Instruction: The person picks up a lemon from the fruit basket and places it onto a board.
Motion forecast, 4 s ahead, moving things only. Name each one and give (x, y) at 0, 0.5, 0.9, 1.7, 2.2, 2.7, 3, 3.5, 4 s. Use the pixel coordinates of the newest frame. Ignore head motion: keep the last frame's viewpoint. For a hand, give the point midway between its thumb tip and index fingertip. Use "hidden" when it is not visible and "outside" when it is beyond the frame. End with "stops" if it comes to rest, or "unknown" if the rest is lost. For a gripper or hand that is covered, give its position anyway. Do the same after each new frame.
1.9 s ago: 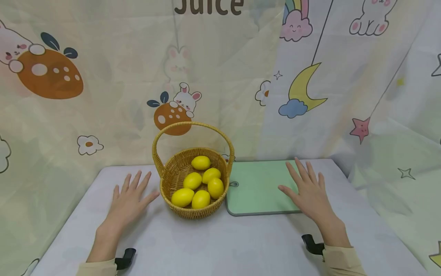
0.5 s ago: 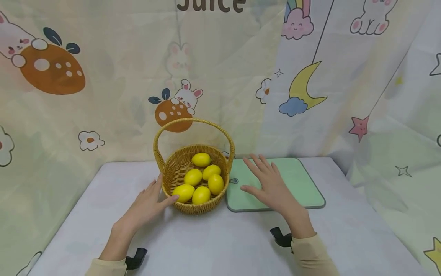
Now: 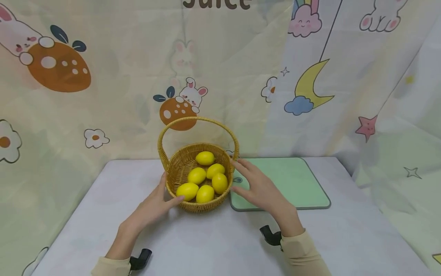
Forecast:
yellow lemon: (220, 182) (220, 182) (217, 184) (211, 183) (211, 178) (222, 169) (231, 166) (245, 163) (248, 161)
right hand: (232, 176) (217, 179) (217, 179) (211, 184) (210, 179) (222, 170) (230, 168) (247, 164) (250, 162)

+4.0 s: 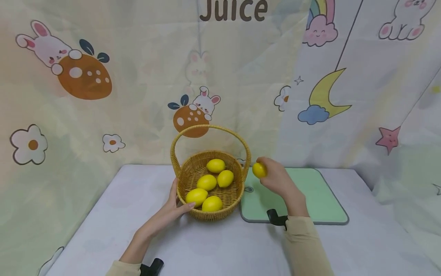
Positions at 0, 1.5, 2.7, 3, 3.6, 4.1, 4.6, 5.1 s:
right hand: (261, 170) (259, 169) (262, 156) (256, 161) (231, 182) (219, 192) (209, 203) (210, 205)

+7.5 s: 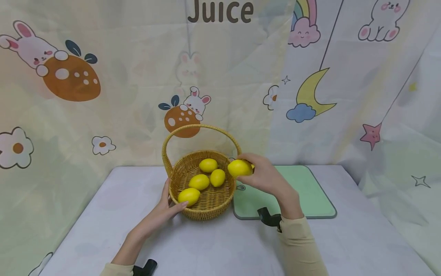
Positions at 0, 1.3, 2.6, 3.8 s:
yellow lemon: (240, 168) (263, 166) (266, 169) (267, 169)
right hand: (238, 170) (265, 166) (268, 169) (263, 153)

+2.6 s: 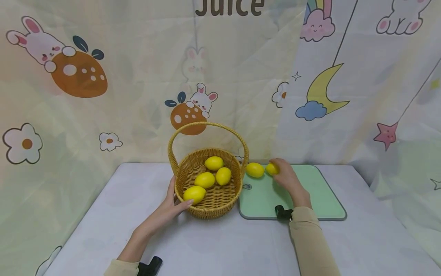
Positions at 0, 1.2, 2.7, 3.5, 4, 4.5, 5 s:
yellow lemon: (194, 194) (194, 194) (194, 194) (194, 194) (196, 199) (200, 200) (204, 197)
right hand: (276, 169) (271, 153) (216, 180) (197, 196) (196, 200) (198, 201) (203, 198)

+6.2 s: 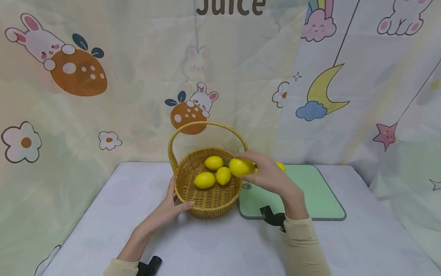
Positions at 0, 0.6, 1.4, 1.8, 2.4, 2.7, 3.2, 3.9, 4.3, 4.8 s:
yellow lemon: (241, 167) (257, 172) (255, 184) stops
right hand: (239, 169) (255, 174) (256, 184) (259, 182) (258, 180) (258, 179) (255, 174) (239, 176) (221, 184) (208, 185)

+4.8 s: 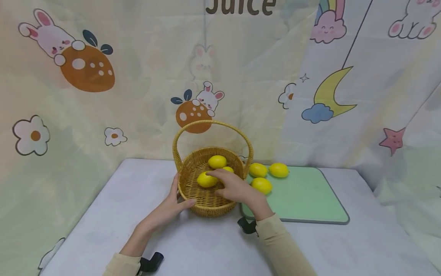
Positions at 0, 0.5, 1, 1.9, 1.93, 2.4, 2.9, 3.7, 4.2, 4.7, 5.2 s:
yellow lemon: (207, 179) (206, 179) (206, 182) (206, 192) (206, 192) (209, 192) (218, 184) (254, 175) (272, 171) (276, 177) (278, 182)
right hand: (211, 184) (209, 186) (209, 188) (207, 192) (207, 192) (210, 193) (219, 186) (255, 178) (274, 173) (279, 177) (280, 181)

